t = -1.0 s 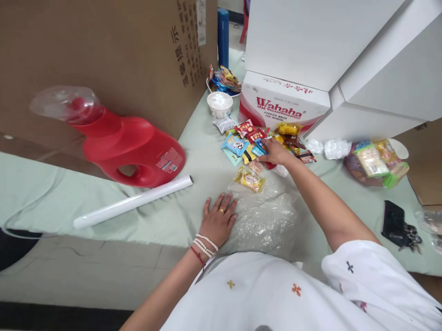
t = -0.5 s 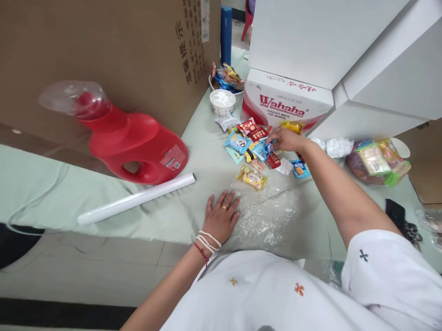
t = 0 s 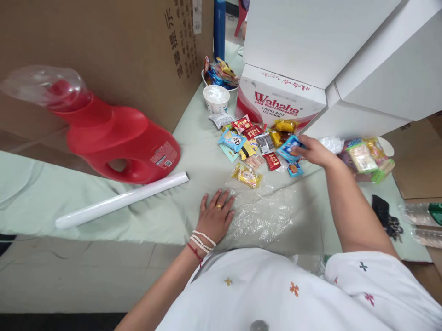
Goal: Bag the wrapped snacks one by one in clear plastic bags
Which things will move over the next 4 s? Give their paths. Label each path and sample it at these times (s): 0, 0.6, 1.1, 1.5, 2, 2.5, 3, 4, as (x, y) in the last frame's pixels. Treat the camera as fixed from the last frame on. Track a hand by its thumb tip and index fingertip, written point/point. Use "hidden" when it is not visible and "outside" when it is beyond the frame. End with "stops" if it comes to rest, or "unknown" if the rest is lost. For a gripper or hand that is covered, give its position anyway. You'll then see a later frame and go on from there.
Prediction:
blue biscuit packet: (290, 148) (298, 165) (285, 189) (249, 210) (256, 212) (256, 212) (257, 211) (261, 215)
second blue biscuit packet: (295, 169) (296, 175) (281, 199) hidden hidden hidden hidden hidden
clear plastic bag: (262, 211) (262, 211) (262, 211) (262, 211) (257, 216) (256, 204) (251, 207) (263, 215)
left hand: (232, 211)/(236, 198) (233, 218)/(236, 203) (232, 223)/(233, 207) (221, 226)/(223, 209) (217, 237)/(223, 239) (221, 192)/(219, 184) (248, 216)/(252, 212) (256, 212)/(253, 214)
right hand: (290, 149)/(294, 150) (296, 170)/(305, 162) (289, 192)/(286, 175) (255, 211)/(249, 196) (287, 253)/(280, 253) (276, 186)/(276, 176) (265, 211)/(256, 208) (272, 225)/(254, 221)

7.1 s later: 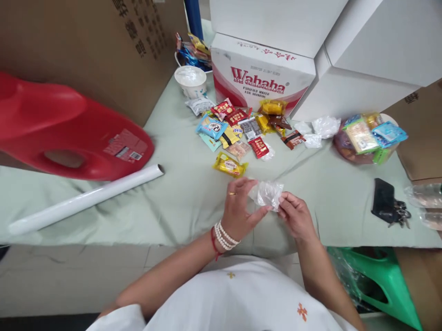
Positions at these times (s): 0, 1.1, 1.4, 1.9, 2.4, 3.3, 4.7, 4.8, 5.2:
clear plastic bag: (267, 195) (268, 205) (269, 206) (272, 200) (273, 204) (278, 201) (257, 203) (257, 201) (262, 205)
left hand: (271, 206)/(257, 183) (250, 212)/(251, 215) (253, 219)/(251, 222) (247, 204)/(244, 213) (251, 223)/(255, 207) (269, 219)/(267, 220) (250, 205)/(245, 207) (251, 206)/(245, 213) (246, 206)/(239, 210)
right hand: (278, 199)/(274, 203) (297, 201)/(299, 200) (276, 192)/(276, 194) (260, 219)/(259, 223) (267, 215)/(269, 220) (276, 224)/(272, 222) (275, 184)/(277, 186) (278, 184)/(278, 182) (282, 206)/(281, 203)

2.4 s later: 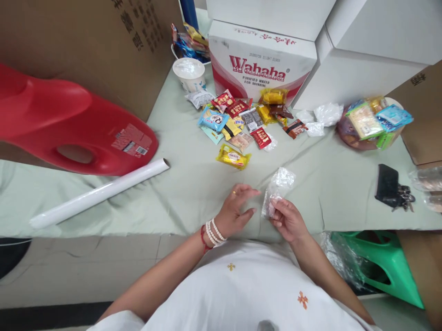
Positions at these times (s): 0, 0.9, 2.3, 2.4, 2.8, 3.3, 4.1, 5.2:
clear plastic bag: (278, 190) (284, 187) (262, 191) (261, 189) (267, 192) (263, 188) (267, 187) (262, 190)
left hand: (257, 209)/(260, 194) (275, 204)/(272, 206) (255, 193)/(250, 196) (256, 194)/(251, 201) (252, 193)/(245, 198) (248, 187)/(242, 188) (258, 193)/(248, 197) (258, 202)/(247, 199)
right hand: (272, 201)/(274, 207) (281, 208)/(278, 207) (279, 171)/(281, 174) (282, 171)/(281, 170) (286, 193)/(286, 190) (283, 185)/(285, 189) (286, 187)/(286, 192) (257, 200)/(257, 204)

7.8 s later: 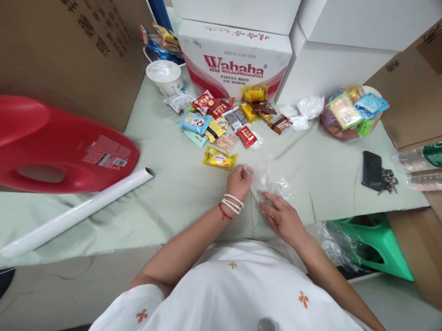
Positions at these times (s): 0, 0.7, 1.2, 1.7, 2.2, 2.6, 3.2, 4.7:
clear plastic bag: (269, 187) (266, 200) (256, 204) (252, 196) (259, 198) (256, 200) stops
yellow snack packet with black stripe: (216, 129) (216, 129) (216, 129) (216, 129) (216, 129) (216, 129) (213, 130) (244, 149)
left hand: (252, 170)/(251, 175) (250, 174)/(252, 173) (229, 178)/(240, 187) (202, 170)/(203, 174) (221, 217)/(230, 191) (225, 210)/(228, 191) (223, 218)/(224, 192) (223, 215)/(223, 190)
right hand: (266, 212)/(256, 208) (260, 181)/(258, 181) (242, 179)/(245, 183) (277, 163)/(283, 163) (285, 158)/(287, 158) (237, 147)/(239, 139) (210, 139)/(223, 129) (248, 163)/(247, 150)

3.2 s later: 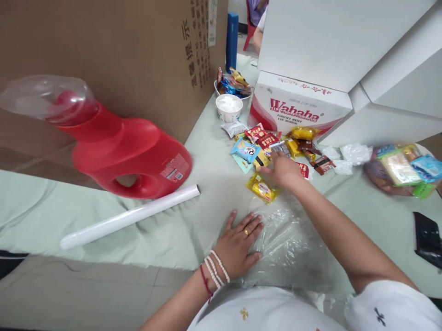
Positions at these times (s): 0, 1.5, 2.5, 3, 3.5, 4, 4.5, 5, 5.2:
clear plastic bag: (290, 239) (290, 239) (279, 226) (283, 229) (281, 235) (273, 235) (289, 231) (273, 233) (270, 231)
yellow snack packet with black stripe: (262, 160) (298, 188) (289, 241) (292, 239) (285, 238) (281, 237) (289, 234) (279, 245) (275, 235)
left hand: (262, 257)/(265, 226) (261, 252)/(263, 223) (254, 219)/(249, 220) (290, 252)/(298, 244) (266, 242)/(278, 240) (283, 248)/(276, 252) (290, 237)/(295, 237) (285, 234)/(286, 230) (272, 221)/(272, 209)
right hand: (260, 168)/(270, 160) (301, 204)/(301, 190) (330, 243)/(327, 249) (293, 206)/(289, 189) (305, 253)/(284, 244) (297, 256)/(279, 244) (313, 235)/(313, 222) (285, 251)/(278, 231) (281, 260)/(274, 237)

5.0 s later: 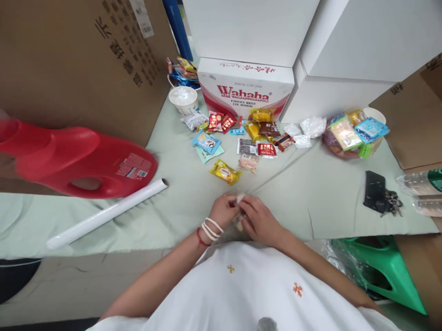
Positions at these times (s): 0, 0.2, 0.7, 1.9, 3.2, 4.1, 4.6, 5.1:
clear plastic bag: (240, 209) (237, 208) (250, 197) (361, 116) hidden hidden (380, 80) (380, 80)
yellow snack packet with black stripe: (239, 217) (237, 210) (250, 197) (362, 115) hidden hidden (380, 80) (380, 80)
reddish bowl of wrapped snacks: (352, 136) (352, 136) (352, 136) (350, 133) hidden (354, 84) stops
white paper cup: (184, 100) (184, 100) (184, 100) (184, 100) (184, 100) (195, 110) (259, 182) (263, 183)
crumpled wad of plastic bags: (183, 96) (183, 96) (183, 96) (183, 96) (183, 96) (194, 105) (257, 184) (284, 174)
left hand: (242, 207)/(244, 204) (224, 198)/(227, 189) (253, 203)/(252, 194) (227, 211)/(225, 212) (210, 196)/(211, 196) (191, 118)/(197, 119) (247, 196)/(256, 194) (248, 188)/(256, 186)
right hand: (238, 220)/(233, 205) (241, 228)/(234, 211) (254, 200)/(255, 189) (354, 111)/(370, 100) unknown

